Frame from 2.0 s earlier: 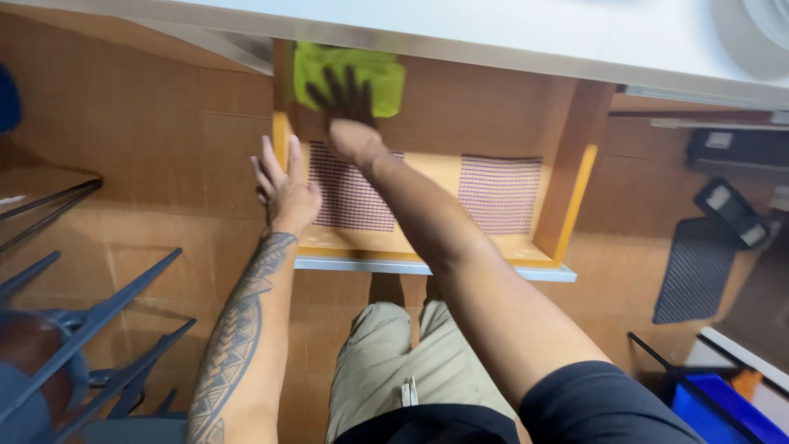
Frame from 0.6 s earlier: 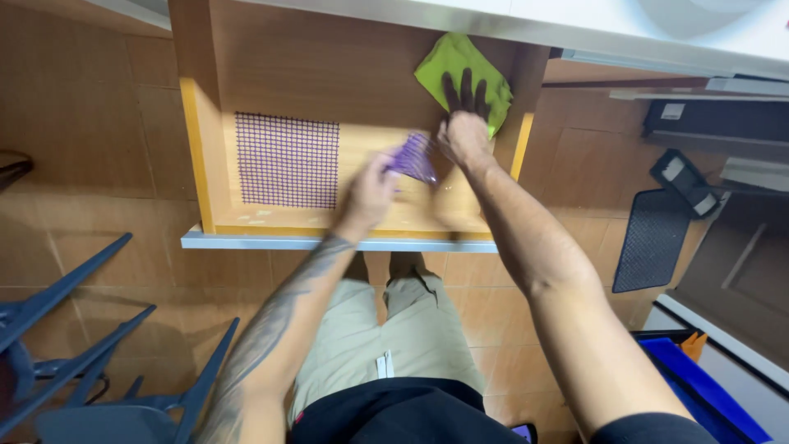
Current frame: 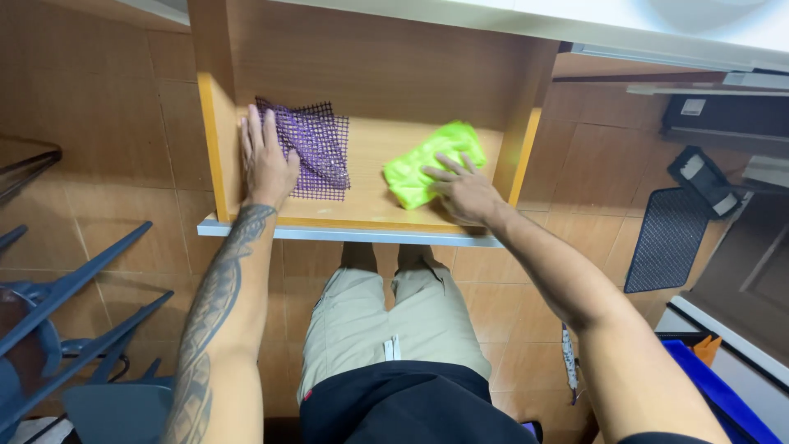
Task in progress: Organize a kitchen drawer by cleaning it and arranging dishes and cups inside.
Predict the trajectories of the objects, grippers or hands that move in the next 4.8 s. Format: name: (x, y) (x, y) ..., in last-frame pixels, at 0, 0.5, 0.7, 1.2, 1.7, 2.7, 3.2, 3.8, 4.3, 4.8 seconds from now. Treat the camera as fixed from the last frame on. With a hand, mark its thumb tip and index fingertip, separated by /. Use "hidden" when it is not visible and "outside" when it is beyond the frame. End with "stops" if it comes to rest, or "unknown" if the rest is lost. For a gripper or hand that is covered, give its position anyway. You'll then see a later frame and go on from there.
lime green cloth: (432, 163) (458, 165) (458, 156) (369, 111) (280, 134) (462, 177) (324, 166) (323, 167) (461, 194) (310, 197)
purple mesh mat: (306, 141) (299, 149) (257, 164) (175, 178) (205, 160) (259, 137) (204, 141) (238, 152) (272, 146) (277, 149)
purple mesh mat: (307, 159) (315, 159) (262, 171) (186, 184) (213, 166) (263, 141) (210, 145) (243, 156) (274, 150) (278, 151)
left hand: (291, 158)/(274, 118) (296, 159)/(285, 157) (270, 172)/(264, 164) (181, 186)/(174, 165) (224, 162)/(219, 141) (261, 136)/(258, 125) (213, 139)/(213, 132) (229, 147)/(232, 137) (271, 150)/(273, 135) (278, 149)/(280, 135)
right hand: (446, 203)/(432, 194) (456, 197)/(452, 173) (452, 178)/(463, 160) (349, 134)/(346, 99) (271, 185)/(258, 162) (442, 204)/(462, 173) (309, 188)/(318, 156) (321, 185)/(326, 158) (453, 201)/(471, 187) (324, 213)/(310, 188)

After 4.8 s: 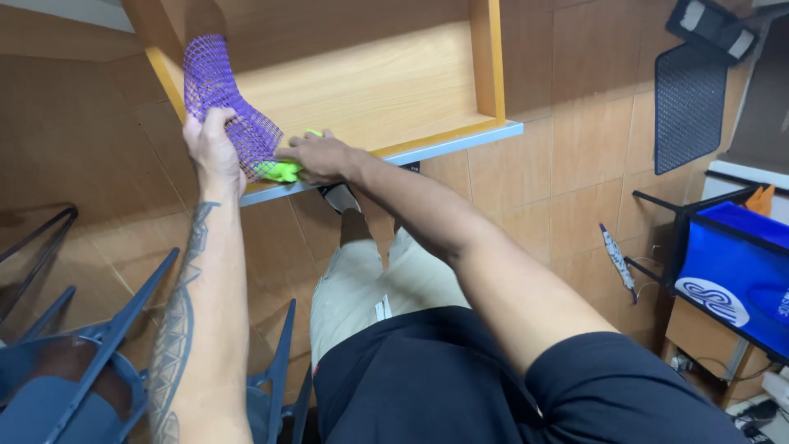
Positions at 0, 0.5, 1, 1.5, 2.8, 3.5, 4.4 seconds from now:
lime green cloth: (287, 164) (428, 125) (295, 178) (298, 172) (420, 73) outside (415, 77)
purple mesh mat: (226, 106) (248, 103) (201, 123) (219, 122) (304, 58) (258, 124) (229, 133)
purple mesh mat: (229, 111) (253, 109) (205, 128) (223, 128) (308, 64) (262, 119) (235, 134)
left hand: (228, 109)/(224, 94) (248, 102)/(246, 92) (202, 108)/(203, 103) (221, 122)/(221, 107) (299, 62)/(292, 35) (250, 131)/(239, 103) (221, 155)/(213, 123)
right hand: (307, 175)/(284, 155) (448, 148)/(421, 128) (307, 197)/(280, 177) (313, 200)/(304, 182) (419, 102)/(422, 62) outside (367, 87)/(404, 60)

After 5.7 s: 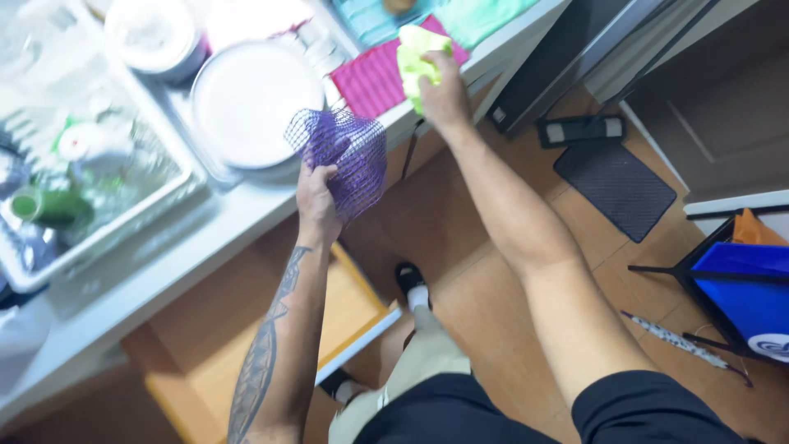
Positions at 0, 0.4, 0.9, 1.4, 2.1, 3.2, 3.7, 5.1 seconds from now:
lime green cloth: (420, 62) (414, 46) (427, 30) (427, 30) (427, 30) (427, 30) hidden hidden
pink cloth: (253, 17) (253, 17) (253, 17) (266, 11) (335, 165) (315, 227) (306, 204) (290, 296)
purple mesh mat: (341, 155) (377, 119) (382, 148) (342, 207) (226, 284) (189, 342) (210, 365) (178, 350)
purple mesh mat: (344, 160) (379, 124) (383, 152) (344, 211) (230, 288) (191, 345) (212, 368) (179, 347)
left hand: (329, 172)/(324, 142) (362, 118)/(356, 93) (371, 152)/(366, 132) (338, 217)/(333, 202) (208, 293)/(206, 267) (179, 357)/(182, 341) (202, 383)/(205, 369) (172, 368)/(173, 346)
right hand: (423, 80)/(422, 62) (412, 60)/(419, 35) outside (289, 13)/(275, 4) (285, 139)/(278, 145) (283, 276)/(291, 259) (241, 213)/(242, 200) (276, 303)/(276, 301)

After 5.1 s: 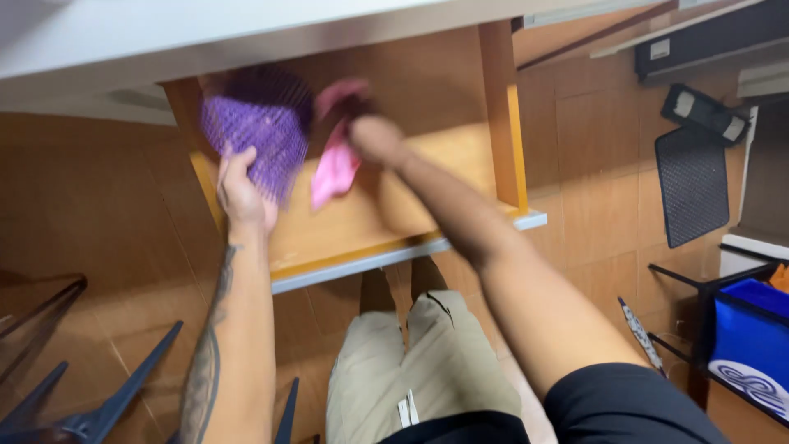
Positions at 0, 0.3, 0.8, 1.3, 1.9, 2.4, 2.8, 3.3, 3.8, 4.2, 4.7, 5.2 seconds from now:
pink cloth: (339, 142) (448, 162) (294, 204) (413, 195) (248, 235) (469, 152) (373, 197) (542, 150) (501, 76) (563, 164) (499, 196) (514, 177)
purple mesh mat: (256, 132) (256, 138) (264, 142) (236, 170) (172, 226) (341, 158) (299, 177) (287, 207) (294, 224) (291, 224) (327, 219) (383, 193)
purple mesh mat: (259, 128) (260, 141) (266, 144) (245, 171) (182, 217) (337, 161) (300, 178) (287, 204) (293, 221) (294, 220) (331, 221) (375, 203)
left hand: (245, 153)/(248, 123) (245, 140)/(251, 117) (245, 160)/(252, 132) (215, 184)/(224, 165) (166, 238)/(168, 211) (326, 193)/(321, 176) (293, 199)/(293, 178) (273, 222)/(279, 199) (277, 239)/(290, 210) (269, 228)/(289, 203) (298, 228)/(322, 203) (342, 190)/(366, 178)
right hand: (352, 139)/(351, 137) (448, 163)/(449, 146) (292, 233)/(290, 214) (419, 193)/(417, 187) (251, 252)/(252, 242) (480, 204)/(474, 184) (388, 241)/(382, 220) (561, 175)/(555, 174) (513, 119)/(508, 103) (632, 203)/(623, 188) (465, 254)/(467, 235) (449, 182)/(418, 179)

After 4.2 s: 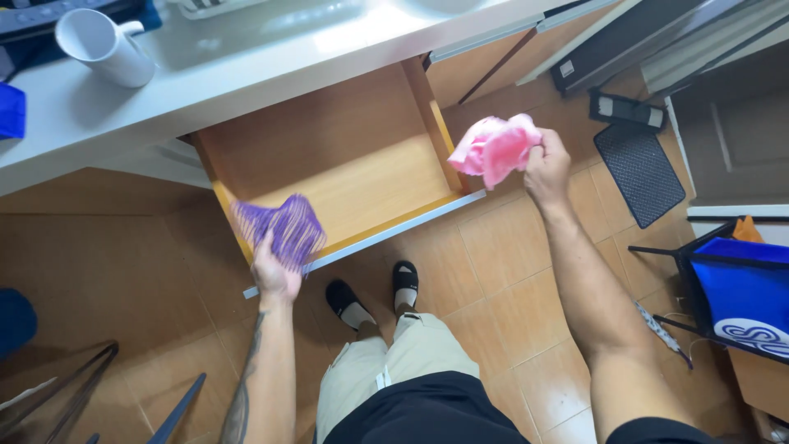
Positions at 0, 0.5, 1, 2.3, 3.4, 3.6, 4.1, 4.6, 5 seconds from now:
pink cloth: (496, 147) (459, 192) (467, 168) stops
purple mesh mat: (284, 229) (308, 213) (348, 187) (383, 119) (325, 119) (335, 119) (365, 137) (351, 145) (349, 136)
purple mesh mat: (287, 232) (312, 216) (342, 193) (276, 152) (264, 157) (264, 150) stops
left hand: (265, 230)/(278, 211) (284, 214)/(300, 195) (311, 179)/(328, 169) (255, 169)/(238, 150) (308, 182)/(291, 167) (302, 177)/(284, 162) (306, 173)/(294, 155) (355, 179)/(352, 170) (355, 176)/(351, 160)
right hand: (535, 145)/(525, 136) (437, 235)/(434, 219) (389, 158)/(368, 164) (422, 124)/(423, 106) (341, 118)/(347, 115) (374, 117)/(377, 115) (389, 118)/(399, 119) (355, 135)/(365, 128) (347, 154)/(351, 145)

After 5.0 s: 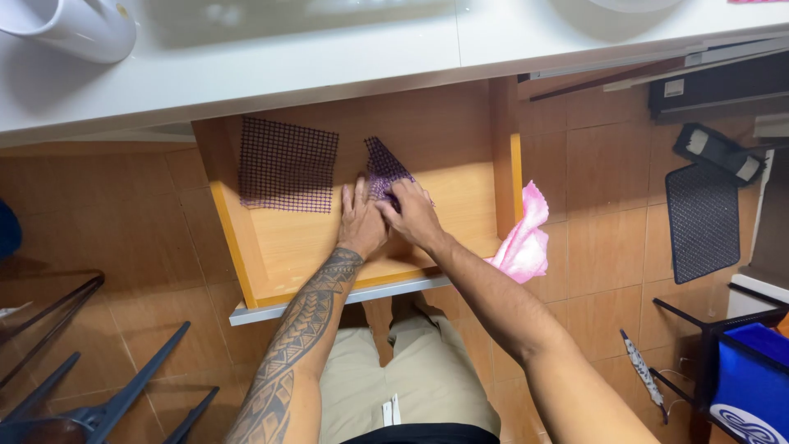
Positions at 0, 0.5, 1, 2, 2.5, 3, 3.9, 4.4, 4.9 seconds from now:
purple mesh mat: (390, 175) (412, 162) (408, 169) (415, 178) (402, 221) (400, 222) (410, 218) (446, 214) (453, 208)
purple mesh mat: (287, 164) (287, 164) (287, 169) (290, 189) (296, 239) (296, 248) (304, 239) stops
left hand: (385, 218)/(385, 195) (345, 195)/(338, 170) (306, 176)/(308, 132) (302, 231)/(300, 226) (323, 266)/(309, 232) (340, 270)/(336, 234) (386, 261)/(396, 234) (439, 257)/(444, 232) (442, 250)/(450, 228)
right hand: (381, 204)/(390, 192) (450, 158)/(463, 145) (436, 152)/(428, 118) (403, 223)/(404, 215) (399, 241)/(401, 221) (411, 244)/(408, 230) (441, 215)/(451, 223) (479, 214)/(487, 191) (475, 217)/(476, 201)

